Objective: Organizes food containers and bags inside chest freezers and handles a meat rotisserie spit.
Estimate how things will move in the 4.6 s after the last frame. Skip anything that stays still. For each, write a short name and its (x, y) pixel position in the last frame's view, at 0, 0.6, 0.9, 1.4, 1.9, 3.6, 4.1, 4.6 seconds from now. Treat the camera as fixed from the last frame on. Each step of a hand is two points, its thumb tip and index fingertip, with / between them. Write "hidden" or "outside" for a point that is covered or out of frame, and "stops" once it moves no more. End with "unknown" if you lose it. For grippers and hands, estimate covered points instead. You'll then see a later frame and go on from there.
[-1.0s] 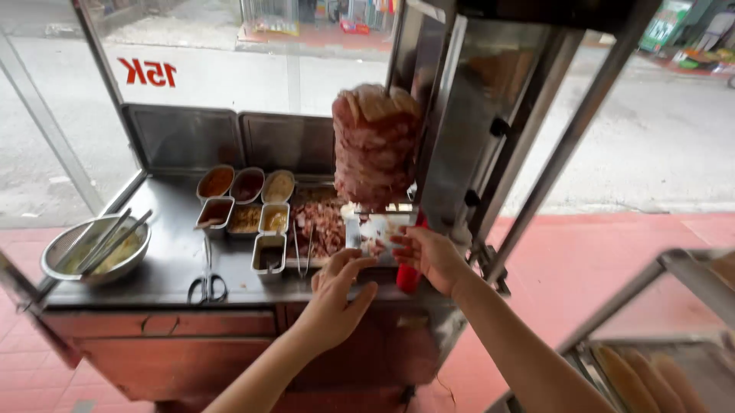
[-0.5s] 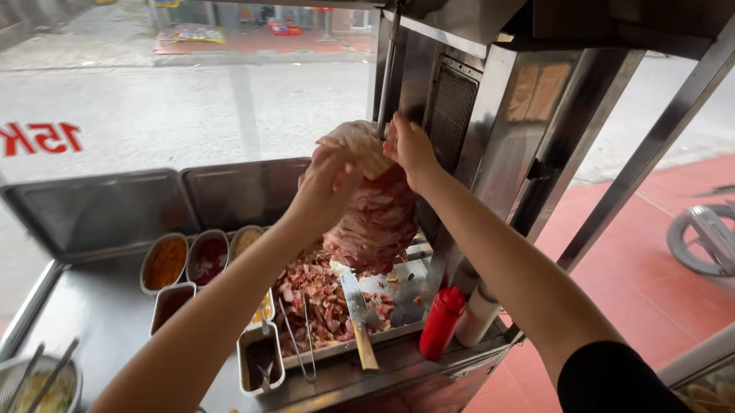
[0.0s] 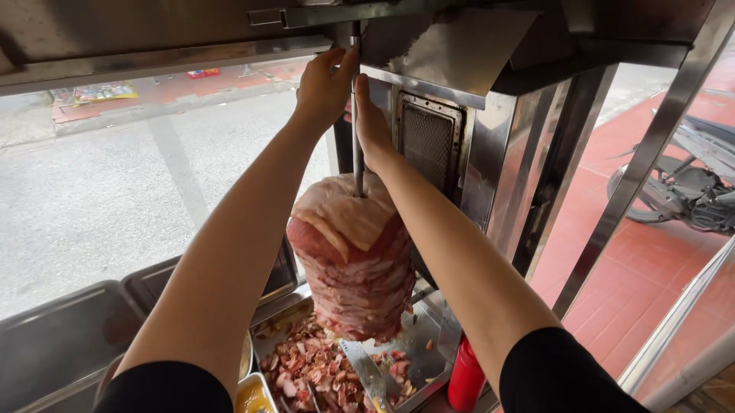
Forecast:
stacked meat on a metal rotisserie spit: (354, 255) (354, 262) (359, 254) (365, 254) (371, 254) outside outside hidden
left hand: (355, 58)/(349, 58) (349, 35)/(345, 34) (305, 156)/(306, 156) (263, 320)/(272, 318) (302, 326)/(321, 332) unknown
right hand: (366, 83)/(339, 101) (364, 88)/(357, 132) (363, 124)/(359, 137) unknown

